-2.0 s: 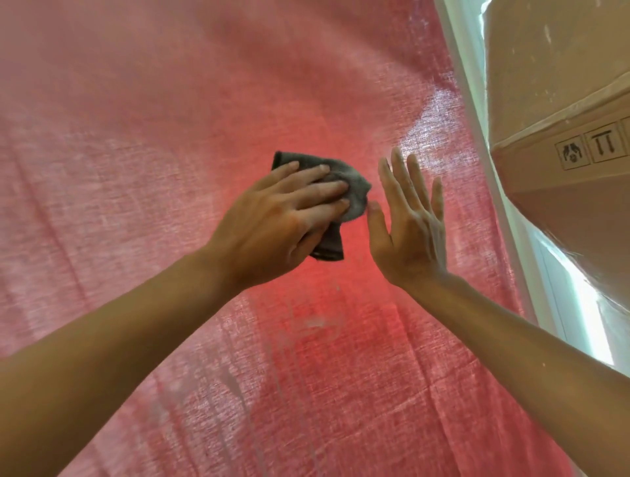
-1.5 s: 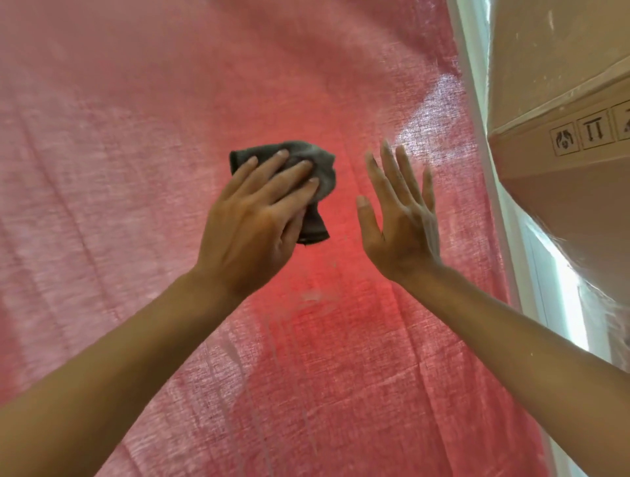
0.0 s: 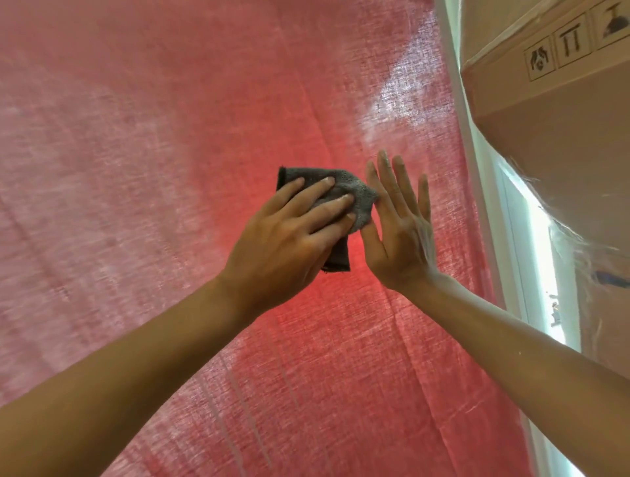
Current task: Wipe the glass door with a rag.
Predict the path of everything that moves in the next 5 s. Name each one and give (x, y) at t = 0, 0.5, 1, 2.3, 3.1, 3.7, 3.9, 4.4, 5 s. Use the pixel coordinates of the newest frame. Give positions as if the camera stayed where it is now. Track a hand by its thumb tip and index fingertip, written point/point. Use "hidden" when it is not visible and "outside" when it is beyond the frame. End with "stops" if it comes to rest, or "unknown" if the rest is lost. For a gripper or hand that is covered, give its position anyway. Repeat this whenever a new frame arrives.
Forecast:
gray and yellow rag: (327, 208) (289, 172) (180, 266) (278, 371) (259, 389) (166, 287) (187, 297) (218, 341) (169, 353)
left hand: (332, 229)/(344, 211) (303, 193)/(312, 173) (193, 287)/(201, 261) (266, 390)/(290, 370) (251, 408)/(274, 381) (183, 309)/(189, 278) (202, 321)/(209, 290) (229, 362)/(236, 332) (189, 371)/(188, 342)
right hand: (367, 210)/(376, 163) (366, 231)/(383, 179) (285, 226)/(276, 182) (322, 287)/(312, 253) (316, 308)/(301, 273) (266, 286)/(247, 253) (266, 286)/(250, 252) (266, 290)/(248, 254) (276, 351)/(256, 320)

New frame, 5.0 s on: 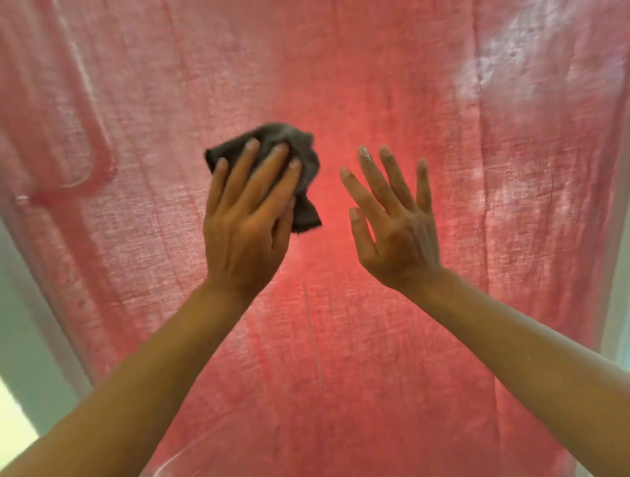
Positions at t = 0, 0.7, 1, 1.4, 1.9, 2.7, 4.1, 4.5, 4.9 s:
gray and yellow rag: (271, 169) (297, 262) (296, 261) (326, 265) (393, 288) (386, 325) (338, 381) (314, 403) (353, 338)
left hand: (283, 193)/(289, 164) (315, 281)/(280, 226) (252, 293)/(245, 246) (249, 293)/(246, 252) (256, 316)/(251, 279) stops
right hand: (361, 205)/(351, 165) (313, 274)/(297, 262) (310, 267)/(302, 249) (308, 278)/(315, 247) (372, 294)/(388, 270) (367, 329)/(372, 305) (325, 388)/(318, 369) (305, 413)/(290, 400) (324, 353)/(328, 325)

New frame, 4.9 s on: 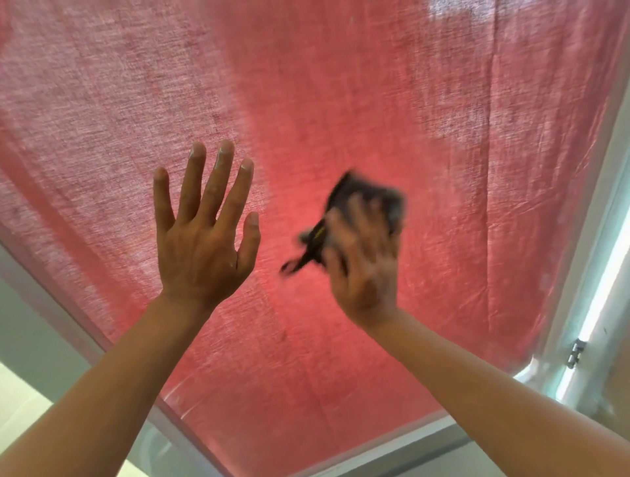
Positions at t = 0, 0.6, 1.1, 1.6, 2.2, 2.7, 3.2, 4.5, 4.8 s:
gray and yellow rag: (358, 218) (317, 194) (328, 160) (307, 52) (239, 50) (229, 69) outside (282, 32) (296, 83)
left hand: (245, 205)/(234, 154) (247, 206)/(235, 156) (236, 207)/(220, 156) (158, 192)/(127, 133) (157, 193)/(126, 135) (146, 153)/(111, 88) (135, 128)/(101, 57) (142, 127)/(106, 53) (201, 88)/(167, 7)
right hand: (328, 239)/(329, 209) (304, 208)/(296, 181) (307, 177)/(300, 143) (277, 82)/(277, 38) (211, 70)/(216, 59) (219, 67)/(223, 39) (227, 47)/outside (261, 59)/(254, 22) (280, 111)/(264, 81)

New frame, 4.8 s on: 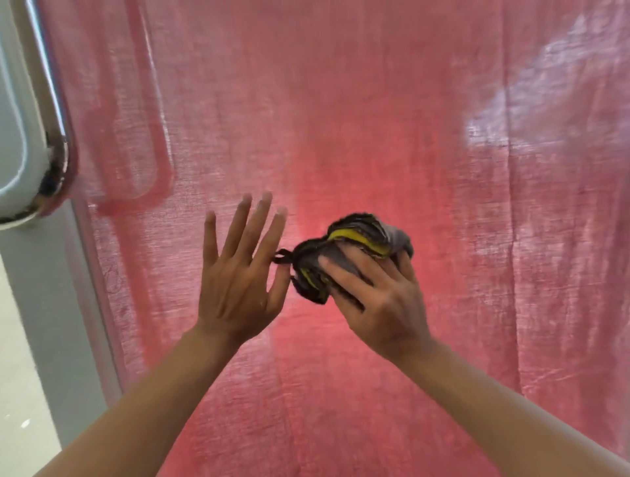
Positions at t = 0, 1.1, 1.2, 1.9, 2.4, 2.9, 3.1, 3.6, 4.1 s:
gray and yellow rag: (349, 256) (476, 260) (536, 235) (431, 326) (478, 299) (515, 200) (573, 148) (553, 150) (482, 175)
left hand: (281, 251)/(273, 205) (356, 222)/(353, 178) (357, 230)/(352, 186) (357, 285)/(356, 242) (384, 275)/(384, 231) (418, 211)/(417, 164) (417, 212)/(418, 163) (416, 212)/(415, 165) (390, 182)/(382, 135)
right hand: (334, 273)/(326, 251) (457, 270)/(454, 248) (508, 238)/(516, 220) (411, 342)/(410, 319) (464, 305)/(462, 285) (502, 208)/(500, 186) (542, 153)/(547, 131) (524, 164)/(528, 135) (469, 188)/(460, 167)

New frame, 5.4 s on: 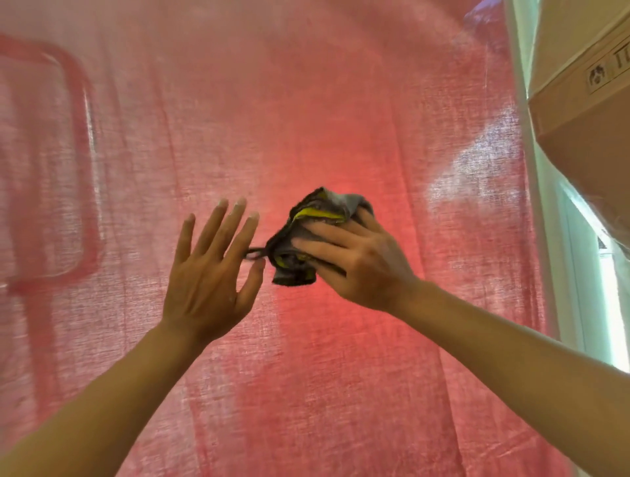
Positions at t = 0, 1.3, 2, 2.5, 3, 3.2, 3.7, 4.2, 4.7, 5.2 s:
gray and yellow rag: (315, 232) (228, 253) (229, 196) (233, 175) (183, 221) (195, 205) (182, 229) (163, 231) (146, 255) (170, 209)
left hand: (257, 255)/(248, 210) (152, 294)/(137, 247) (101, 305)/(86, 255) (106, 305)/(87, 257) (108, 306)/(87, 257) (108, 304)/(88, 257) (108, 305)/(87, 258) (106, 306)/(83, 259) stops
right hand: (308, 249)/(297, 234) (213, 272)/(207, 250) (209, 214)/(207, 193) (191, 185)/(208, 160) (148, 246)/(171, 230) (156, 217)/(174, 179) (176, 263)/(157, 223) (153, 256)/(136, 247) (115, 284)/(105, 266) (143, 233)/(137, 222)

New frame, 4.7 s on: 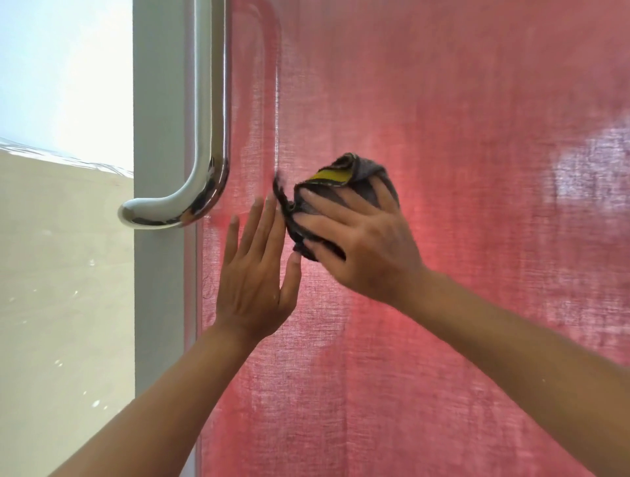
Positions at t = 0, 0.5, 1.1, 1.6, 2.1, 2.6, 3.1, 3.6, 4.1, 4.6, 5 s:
gray and yellow rag: (341, 204) (370, 158) (432, 126) (558, 138) outside outside outside (622, 44) outside outside outside
left hand: (290, 249)/(276, 202) (291, 248)/(277, 201) (326, 199)/(314, 149) (412, 174)/(408, 121) (434, 175)/(427, 120) (494, 160)/(486, 103) (500, 165)/(498, 111) (515, 50)/outside (516, 28)/outside outside outside
right hand: (311, 227)/(302, 209) (342, 181)/(333, 169) (394, 138)/(392, 116) (510, 137)/(516, 111) (581, 150)/(585, 124) outside (596, 113)/(604, 83) (570, 61)/(573, 34) (590, 23)/outside outside outside

